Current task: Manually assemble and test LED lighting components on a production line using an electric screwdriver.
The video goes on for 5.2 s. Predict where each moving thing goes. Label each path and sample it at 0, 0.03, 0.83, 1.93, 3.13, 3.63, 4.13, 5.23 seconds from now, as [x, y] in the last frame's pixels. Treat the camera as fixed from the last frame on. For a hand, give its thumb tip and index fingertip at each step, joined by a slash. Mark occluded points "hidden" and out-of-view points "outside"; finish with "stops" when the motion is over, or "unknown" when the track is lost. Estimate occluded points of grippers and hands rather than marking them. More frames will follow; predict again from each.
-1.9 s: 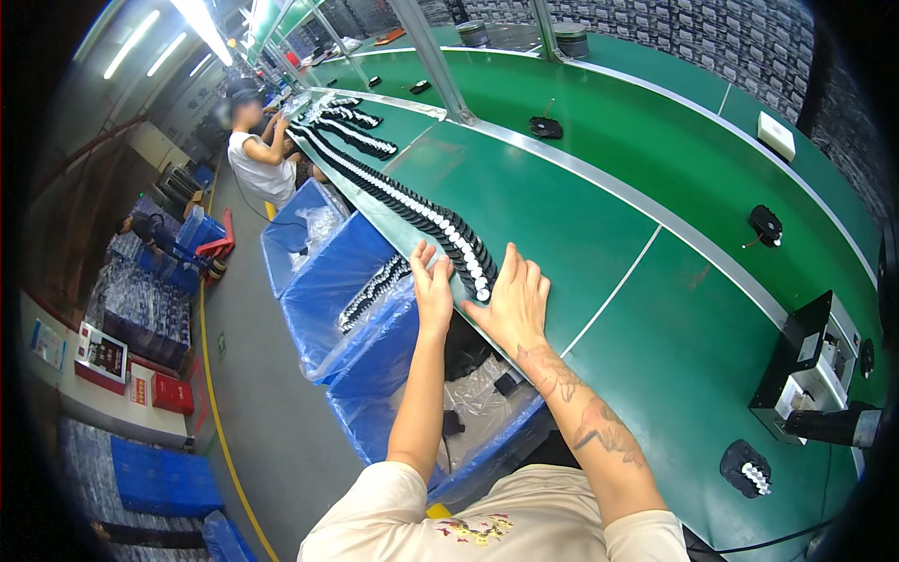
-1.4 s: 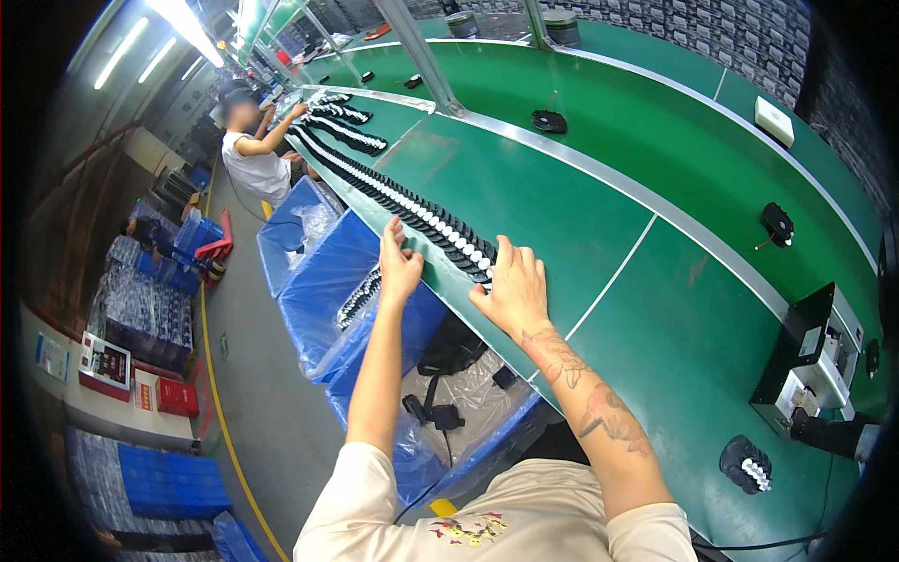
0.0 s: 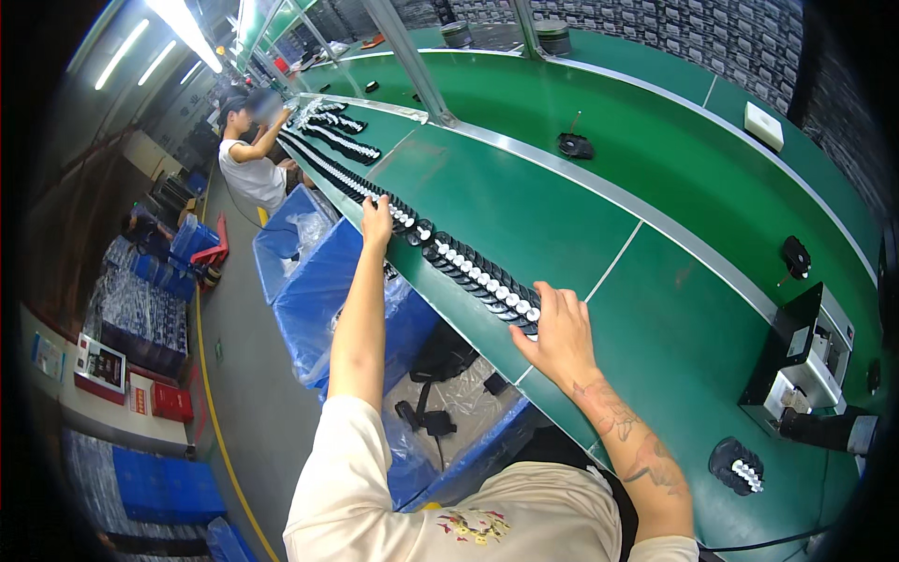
row of overlapping black-and-white plates: [485, 281] [487, 283] [585, 341] [618, 372] [631, 385] [619, 380] [627, 391] [633, 395]
small bunch of black-and-white plates: [410, 226] [410, 226] [410, 226] [426, 235] [510, 312] [517, 322] [532, 319] [547, 336]
left hand: [384, 194]/[367, 195] [383, 193]/[366, 194] [406, 235]/[431, 197] [426, 259]/[455, 230] [521, 340]/[570, 309] [533, 349]/[578, 323] [606, 422]/[667, 371] [688, 459]/[736, 426]
right hand: [517, 327]/[539, 285] [520, 329]/[541, 288] [627, 394]/[657, 352] [663, 428]/[697, 387] [675, 444]/[709, 405] [676, 444]/[710, 404] unknown

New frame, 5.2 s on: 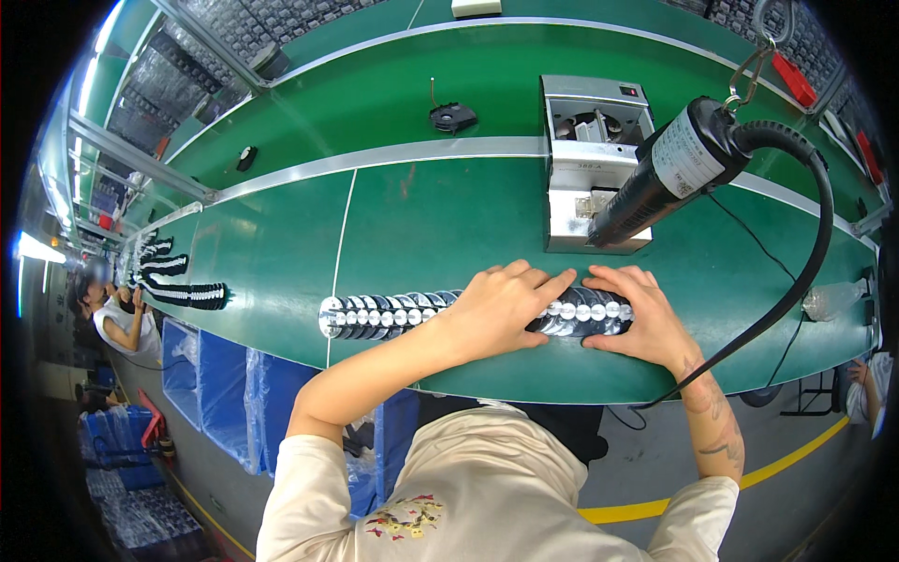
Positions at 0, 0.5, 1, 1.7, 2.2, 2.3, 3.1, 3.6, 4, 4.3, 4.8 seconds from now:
row of overlapping black-and-white plates: [457, 315] [557, 322] [424, 325] stops
long row of overlapping black-and-white plates: [185, 294] [185, 294] [185, 294] [185, 294] [199, 296] [200, 296] [190, 297] [192, 294] [194, 300] [197, 299] [202, 301]
black LED housing with wire: [452, 118] [496, 120] [427, 158] [349, 215] stops
left hand: [541, 339]/[569, 276] [489, 138]/[457, 89] [414, 178]/[387, 134] [186, 314]/[179, 332] [196, 283]/[173, 313] [198, 281]/[172, 307] [197, 289]/[166, 306] [198, 282]/[168, 302] [206, 293]/[168, 301] [210, 294]/[173, 302] [220, 288]/[180, 302]
right hand: [594, 343]/[596, 268] [686, 339]/[697, 267] [722, 401]/[814, 345] [277, 328]/[263, 279] [227, 312]/[216, 269] [227, 310]/[215, 270] [215, 310]/[205, 277] [218, 309]/[208, 279] [223, 311]/[213, 281] [228, 311]/[218, 279] [241, 312]/[231, 278]

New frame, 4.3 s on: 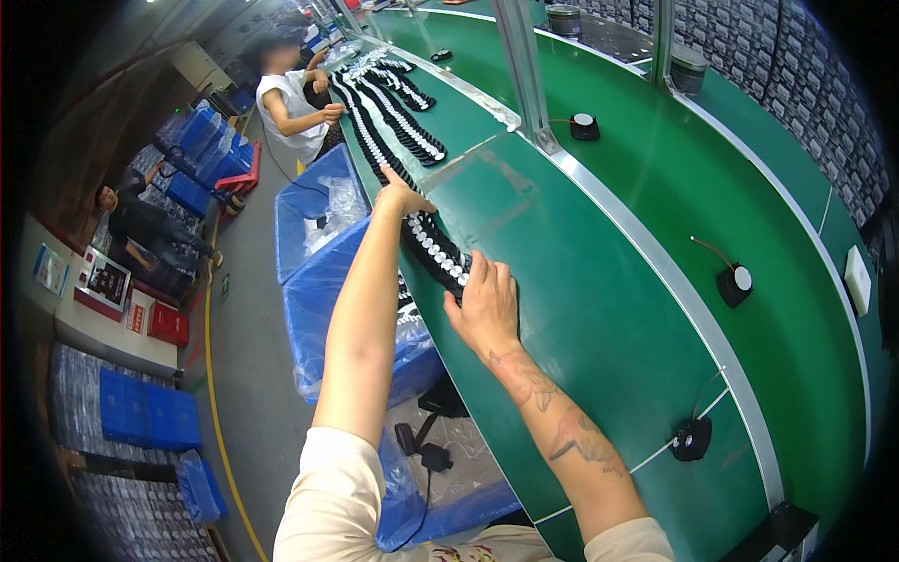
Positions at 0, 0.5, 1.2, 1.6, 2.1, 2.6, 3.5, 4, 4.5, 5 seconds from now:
long row of overlapping black-and-white plates: [421, 228] [431, 247] [433, 235] [434, 238] [438, 252] [450, 272] [468, 298] stops
black LED housing with wire: [735, 284] [735, 284] [735, 284] [735, 284] [735, 284] [735, 284] [735, 284] [773, 352] [658, 284] [658, 284]
black LED housing with wire: [584, 128] [584, 128] [584, 128] [584, 128] [584, 128] [584, 128] [584, 128] [584, 128] [584, 128] [655, 203]
left hand: [427, 209]/[373, 167] [448, 226]/[385, 181] [413, 222]/[388, 220] [425, 222]/[395, 218] [425, 219]/[399, 214] [428, 213]/[404, 209] [754, 246]/[761, 210] [793, 386]/[806, 364] [680, 233]/[671, 179] [717, 243]/[705, 203]
right hand: [453, 293]/[477, 253] [471, 319]/[499, 278] [472, 327]/[506, 286] [476, 336]/[509, 300] [489, 360]/[524, 326] [509, 400]/[548, 367] [521, 477]/[577, 448] outside outside unknown

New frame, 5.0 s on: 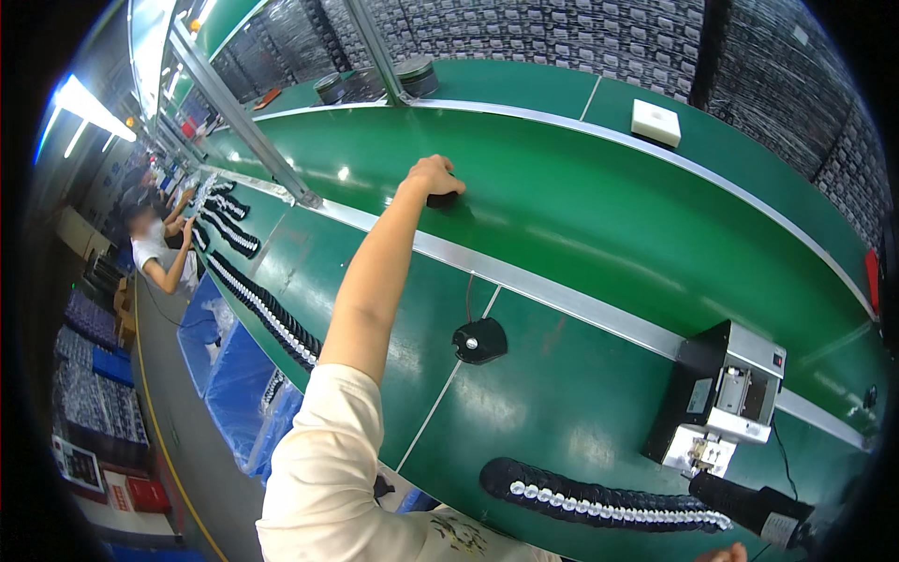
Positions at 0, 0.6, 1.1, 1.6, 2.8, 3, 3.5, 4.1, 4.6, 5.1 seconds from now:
row of overlapping black-and-white plates: [604, 506] [604, 506] [604, 506] [623, 507] [696, 495] [710, 497] [707, 533] [698, 518] [685, 509] [685, 512]
black LED housing with wire: [479, 340] [479, 340] [487, 336] [487, 351] [487, 351] [486, 355] [533, 394] [585, 471] [613, 491] [629, 497]
black LED housing with wire: [442, 195] [440, 295] [426, 303] stops
left hand: [462, 191]/[446, 170] [454, 283]/[430, 275] [485, 350]/[484, 322] [485, 490]/[518, 435] [551, 462]/[580, 425] [487, 392]/[490, 363] [500, 412]/[544, 366] [556, 487]/[613, 475] [593, 512]/[619, 501] [606, 516]/[635, 512]
right hand: [715, 559]/[732, 548] [763, 502]/[815, 481] [721, 492]/[806, 441] outside [769, 520]/[787, 487] [782, 519]/[804, 481] outside/[744, 545] [655, 543]/[683, 490] [645, 526]/[661, 483] [639, 524]/[659, 482]

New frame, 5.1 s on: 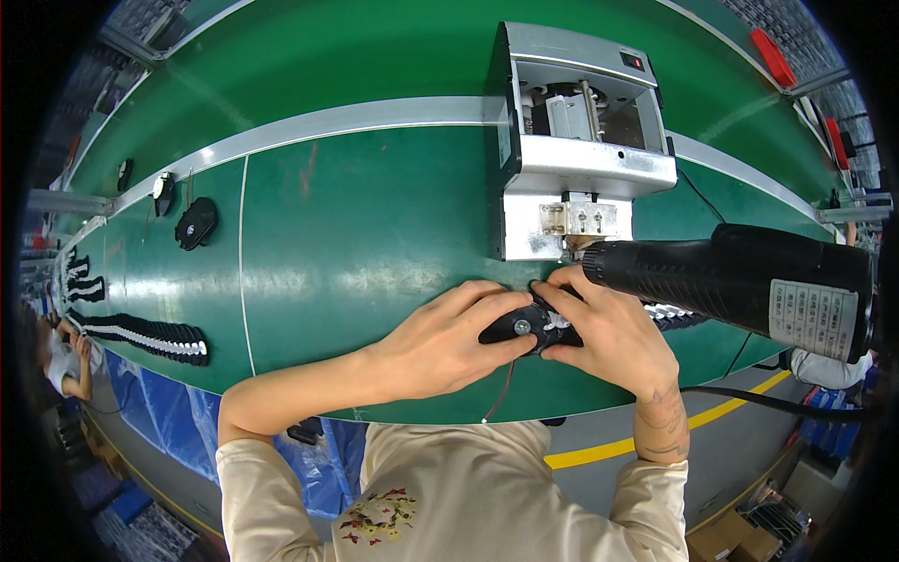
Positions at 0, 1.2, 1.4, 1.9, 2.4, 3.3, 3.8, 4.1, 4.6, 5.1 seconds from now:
black electric screwdriver: [733, 284] [733, 284] [733, 284] [733, 284] [748, 270] [703, 341] [687, 344] [683, 338] [669, 331] [645, 345]
left hand: [497, 360]/[530, 343] [500, 366]/[534, 345] [499, 364]/[533, 341] [510, 353]/[529, 339] [513, 359]/[533, 338] [519, 355]/[535, 340] [519, 361]/[540, 342] [521, 358]/[542, 338] stops
right hand: [554, 353]/[546, 291] [557, 355]/[546, 295] [557, 353]/[548, 288] [660, 397]/[773, 190] [778, 297]/[771, 133] [718, 385]/[775, 269] [683, 402]/[752, 294] [680, 393]/[749, 284] [645, 374]/[710, 280] [579, 366]/[636, 305]

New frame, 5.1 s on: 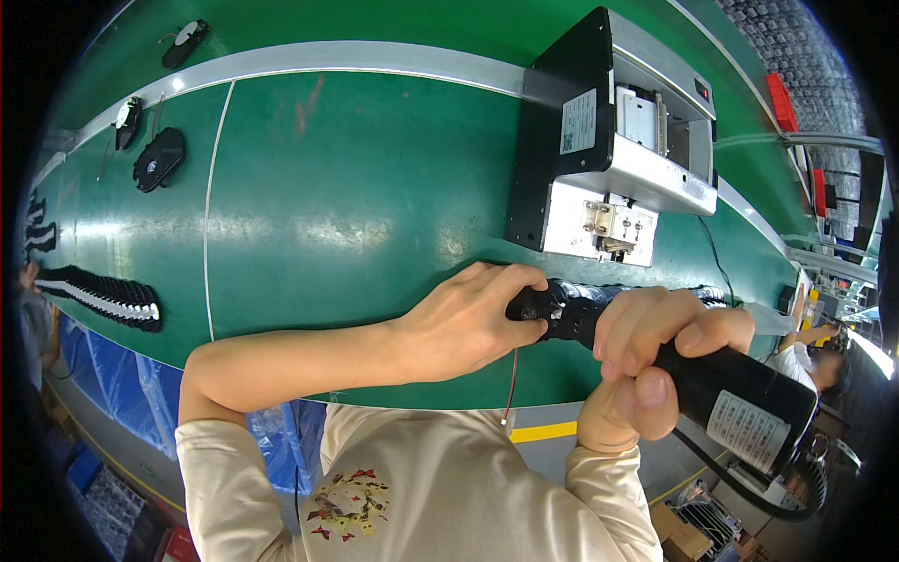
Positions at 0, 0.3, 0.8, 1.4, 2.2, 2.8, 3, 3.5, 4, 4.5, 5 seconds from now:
black electric screwdriver: [688, 365] [741, 360] [761, 282] [691, 380] [726, 405] [719, 371] [721, 371] [723, 378] [728, 382] [728, 386] [735, 380]
black LED housing with wire: [531, 309] [532, 311] [525, 311] [528, 312] [521, 317] outside stops
black LED housing with wire: [184, 44] [184, 44] [184, 44] [184, 44] [184, 44] [303, 5] outside [423, 248] [482, 257] [563, 325] [564, 321]
left hand: [514, 343]/[542, 329] [510, 346]/[540, 330] [512, 338]/[534, 324] [513, 343]/[526, 331] [500, 343]/[535, 325] [314, 28]/[296, 6] [319, 10]/[302, 14] [372, 219]/[375, 201] [431, 286]/[450, 272] [507, 348]/[539, 338] [510, 348]/[549, 334]
right hand: [640, 383]/[696, 331] [771, 409]/[821, 332] [787, 283]/[815, 212] [667, 419]/[720, 350] [727, 465]/[814, 367] [718, 425]/[807, 332] [723, 424]/[804, 334] [724, 432]/[808, 342] [716, 431]/[812, 337] [705, 441]/[813, 352] [738, 436]/[830, 332]

